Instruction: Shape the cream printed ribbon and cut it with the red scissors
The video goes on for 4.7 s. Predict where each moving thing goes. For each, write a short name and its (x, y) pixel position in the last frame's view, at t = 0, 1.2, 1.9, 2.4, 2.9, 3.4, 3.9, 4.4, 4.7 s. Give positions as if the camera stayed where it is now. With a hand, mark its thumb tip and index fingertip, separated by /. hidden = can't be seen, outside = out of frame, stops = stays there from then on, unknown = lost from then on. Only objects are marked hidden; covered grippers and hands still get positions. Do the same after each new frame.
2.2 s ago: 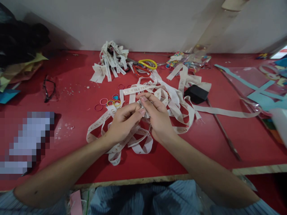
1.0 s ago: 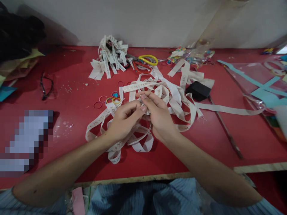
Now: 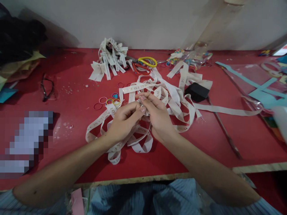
left hand: (145, 107)/(136, 120) (146, 107)/(136, 120) (147, 107)/(137, 120) (150, 107)/(138, 121) (150, 108)/(140, 120) (150, 108)/(140, 120) (151, 109)/(139, 121) (151, 108)/(141, 121) (150, 108)/(142, 120)

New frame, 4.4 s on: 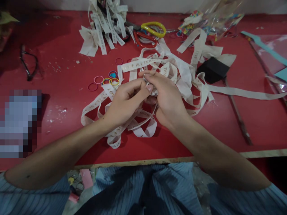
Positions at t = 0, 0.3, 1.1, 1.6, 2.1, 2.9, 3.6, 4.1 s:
cream printed ribbon: (150, 88) (151, 89) (151, 89) (148, 88) (148, 85) (141, 88) (135, 87) (140, 88)
left hand: (158, 85)/(144, 101) (157, 85)/(145, 101) (154, 84)/(144, 101) (150, 84)/(135, 100) (155, 81)/(141, 100) (142, 75)/(143, 89) (133, 73)/(136, 88) (139, 69)/(140, 82)
right hand: (146, 74)/(142, 75) (147, 74)/(142, 75) (147, 76)/(142, 76) (149, 68)/(141, 71) (151, 69)/(141, 72) (144, 74)/(136, 71) (138, 81)/(134, 67) (148, 75)/(140, 64)

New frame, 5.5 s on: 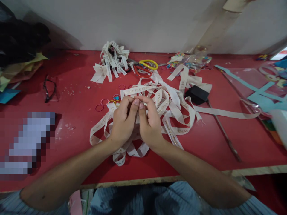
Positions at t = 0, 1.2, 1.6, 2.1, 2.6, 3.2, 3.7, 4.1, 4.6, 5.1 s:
cream printed ribbon: (138, 113) (135, 112) (135, 113) (134, 113) (134, 114) (135, 114) (135, 112) (128, 107) (132, 108) (134, 109)
left hand: (138, 100)/(139, 106) (135, 98)/(136, 108) (136, 98)/(135, 109) (135, 99)/(134, 109) (135, 100)/(133, 110) (136, 100)/(135, 110) (135, 99)/(135, 109) (126, 97)/(129, 107) (130, 97)/(132, 107) (132, 97)/(134, 104)
right hand: (141, 105)/(135, 98) (137, 107)/(131, 97) (137, 107)/(131, 97) (136, 107)/(132, 97) (137, 107)/(131, 98) (137, 107)/(132, 98) (136, 109)/(130, 94) (129, 103)/(123, 90) (136, 104)/(130, 90) (136, 102)/(130, 89)

